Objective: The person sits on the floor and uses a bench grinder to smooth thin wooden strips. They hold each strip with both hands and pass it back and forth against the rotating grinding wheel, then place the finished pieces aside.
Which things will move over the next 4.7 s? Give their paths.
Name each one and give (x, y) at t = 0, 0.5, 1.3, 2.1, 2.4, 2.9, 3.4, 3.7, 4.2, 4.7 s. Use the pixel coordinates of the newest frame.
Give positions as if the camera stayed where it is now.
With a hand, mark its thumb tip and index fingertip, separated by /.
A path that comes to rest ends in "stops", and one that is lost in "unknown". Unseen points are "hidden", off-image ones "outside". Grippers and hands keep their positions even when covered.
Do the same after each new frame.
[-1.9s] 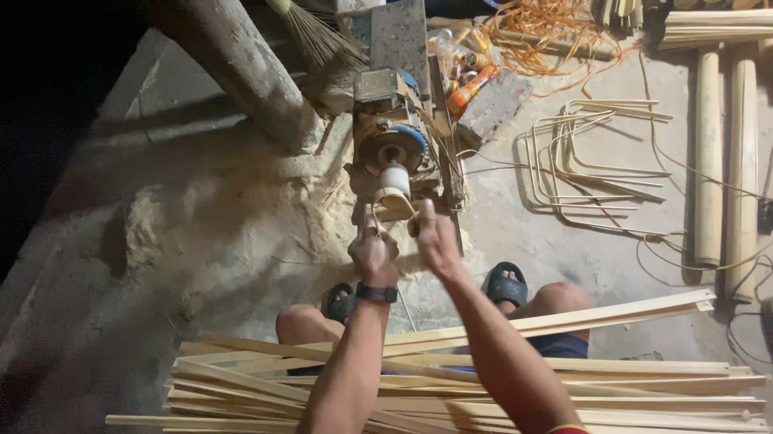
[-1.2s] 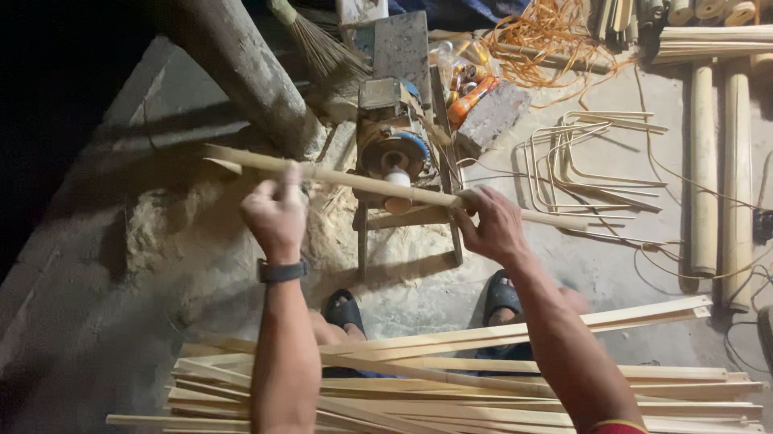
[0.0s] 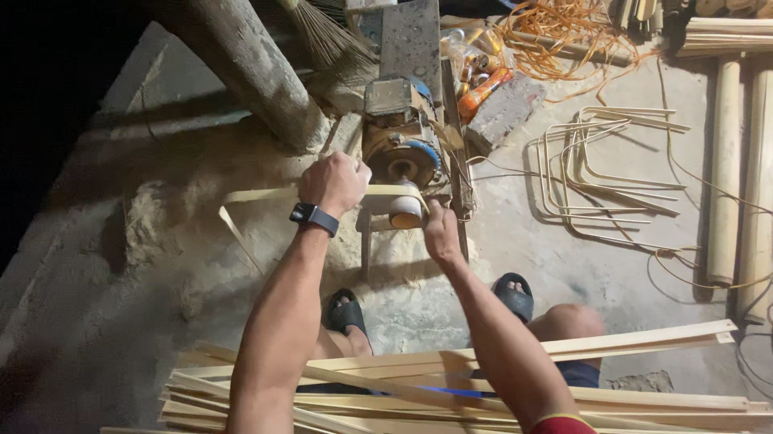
thin bamboo strip: (316, 192) (335, 211) (393, 260) (586, 184) hidden hidden hidden hidden hidden hidden
thin bamboo strip: (483, 353) (483, 353) (483, 353) (470, 348) (471, 335) (360, 228) (298, 197) (287, 193) (270, 196) (282, 218)
left hand: (363, 163)/(356, 176) (372, 177)/(367, 196) (379, 225)/(391, 236) (435, 352)/(430, 345) (424, 331)/(425, 333) (372, 199)/(353, 205) (344, 162)/(326, 183) (337, 165)/(328, 180) (352, 167)/(343, 179) (365, 178)/(358, 196)
right hand: (434, 201)/(424, 219) (422, 212)/(401, 214) (445, 214)/(433, 245) (581, 201)/(609, 188) (490, 294)/(495, 292) (479, 200)/(485, 215) (441, 183)/(460, 210) (435, 186)/(445, 213) (437, 194)/(433, 215) (409, 212)/(394, 216)

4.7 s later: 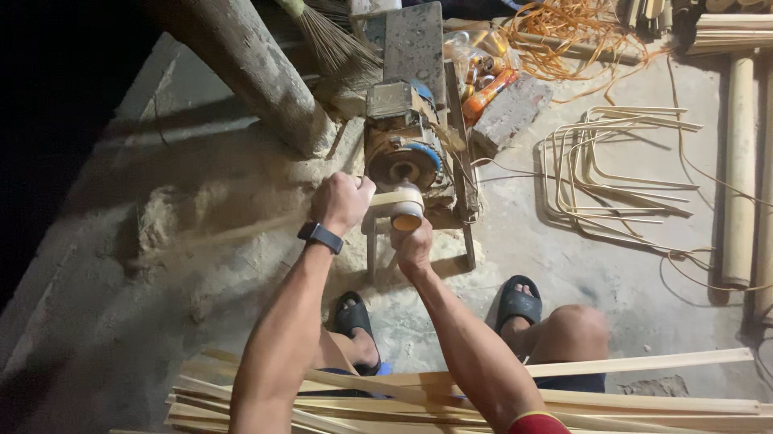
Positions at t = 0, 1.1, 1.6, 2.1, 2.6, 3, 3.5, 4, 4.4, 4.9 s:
thin bamboo strip: (284, 222) (397, 171) (328, 202) (314, 187) (312, 188) (318, 186) (330, 201) (366, 244) (392, 268) (470, 246)
left hand: (367, 180)/(361, 199) (302, 208)/(324, 224) (268, 169)/(271, 185) (349, 159)/(334, 177) (347, 167)/(339, 175) (360, 165)/(352, 177) (372, 171)/(363, 185) (380, 207)/(377, 213) (383, 223)/(390, 231) (447, 223)/(454, 239)
right hand: (412, 215)/(396, 218) (517, 174)/(516, 168) (472, 201)/(471, 209) (448, 178)/(457, 199) (447, 192)/(450, 216) (434, 207)/(424, 231) (416, 220)/(403, 228) (428, 208)/(412, 229) (435, 221)/(425, 248) (506, 228)/(499, 219)

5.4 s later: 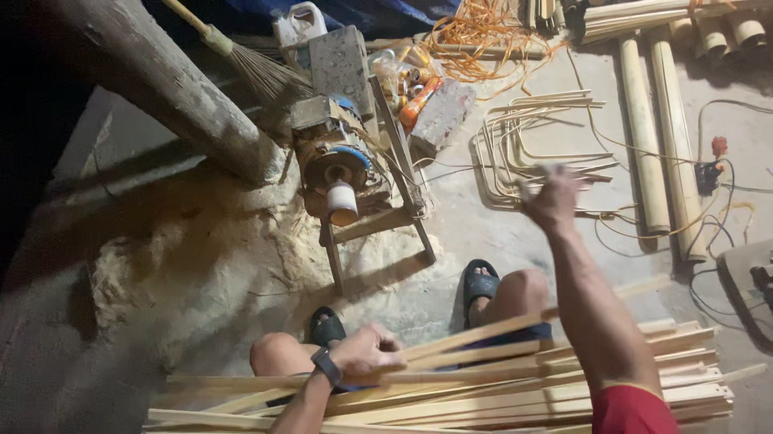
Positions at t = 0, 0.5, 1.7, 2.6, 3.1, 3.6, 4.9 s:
thin bamboo strip: (429, 348) (388, 287) (217, 206) (218, 220) (311, 248) (346, 273) (243, 202)
left hand: (402, 358)/(396, 356) (370, 298)/(371, 290) (288, 182)/(283, 192) (315, 183)/(311, 199) (331, 216)/(332, 225) (348, 238)/(342, 227) (301, 166)/(283, 188)
right hand: (515, 184)/(527, 166) (447, 269)/(465, 273) (388, 188)/(403, 212) (373, 219)/(355, 229) (381, 212)/(367, 230) (385, 217)/(375, 239) (381, 185)/(398, 197)

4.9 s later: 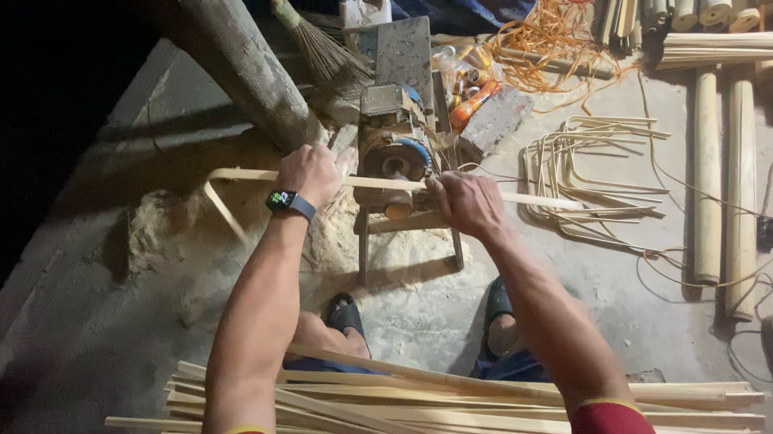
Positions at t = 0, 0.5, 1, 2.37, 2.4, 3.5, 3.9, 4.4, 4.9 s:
thin bamboo strip: (308, 178) (302, 182) (309, 183) (378, 263) (380, 263) hidden hidden hidden hidden
thin bamboo strip: (441, 380) (441, 380) (441, 380) (441, 380) (441, 380) (444, 360) (397, 278) (302, 187) (278, 185)
left hand: (354, 151)/(332, 170) (335, 159)/(328, 174) (351, 162)/(343, 168) (380, 223)/(376, 214) (380, 226)/(378, 219) (414, 372)/(405, 368) (380, 285)/(382, 283) (362, 165)/(345, 182) (330, 164)/(320, 181)
right hand: (431, 182)/(444, 196) (431, 188)/(431, 203) (428, 206)/(420, 227) (426, 221)/(417, 244) (426, 222)/(417, 246) (505, 240)/(509, 230) (474, 266)/(484, 266) (448, 180)/(451, 197) (432, 186)/(441, 211)

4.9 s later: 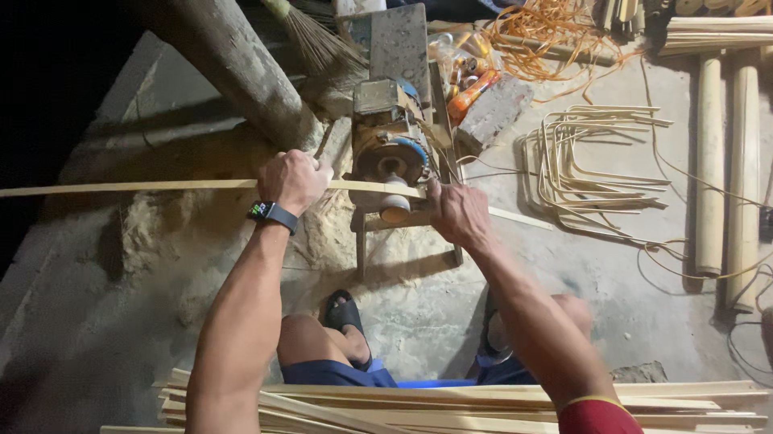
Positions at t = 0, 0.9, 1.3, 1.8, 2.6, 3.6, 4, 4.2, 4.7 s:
thin bamboo strip: (272, 184) (267, 190) (286, 222) (354, 234) (379, 244) (351, 155) (332, 195) (307, 196) (304, 189)
left hand: (327, 160)/(317, 178) (344, 165)/(337, 180) (350, 182)/(346, 201) (368, 203)/(370, 215) (365, 226)/(374, 235) (317, 255)/(319, 238) (356, 232)/(349, 212) (347, 176)/(332, 191) (339, 166)/(328, 187)
right hand: (431, 182)/(441, 206) (425, 203)/(416, 229) (422, 204)/(413, 229) (423, 203)/(407, 223) (452, 192)/(436, 211) (475, 203)/(482, 206) (466, 195)/(472, 206) (446, 184)/(452, 195) (457, 181)/(464, 207)

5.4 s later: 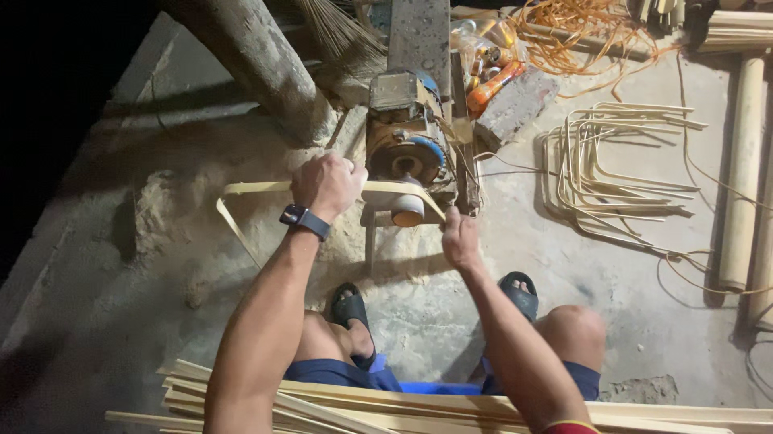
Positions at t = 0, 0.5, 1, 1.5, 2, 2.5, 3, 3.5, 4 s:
thin bamboo strip: (316, 187) (334, 204) (366, 237) (385, 271) (410, 252) (623, 190) (558, 232) stops
bundle of straight bamboo strips: (444, 415) (444, 415) (444, 415) (444, 415) (444, 415) (481, 417) outside (487, 380) (461, 392)
left hand: (360, 165)/(350, 178) (371, 172)/(365, 192) (384, 204)/(380, 202) (381, 219)/(394, 230) (403, 225)/(411, 238) (435, 403)/(425, 373) (388, 361)/(378, 325) (409, 360)/(405, 315) (388, 320)/(391, 317)
right hand: (452, 208)/(444, 230) (419, 223)/(411, 239) (423, 219)/(414, 232) (447, 231)/(431, 262) (476, 234)/(467, 232) (604, 208)/(636, 195) outside/(594, 348) (615, 385)/(617, 335) (575, 322)/(575, 317)

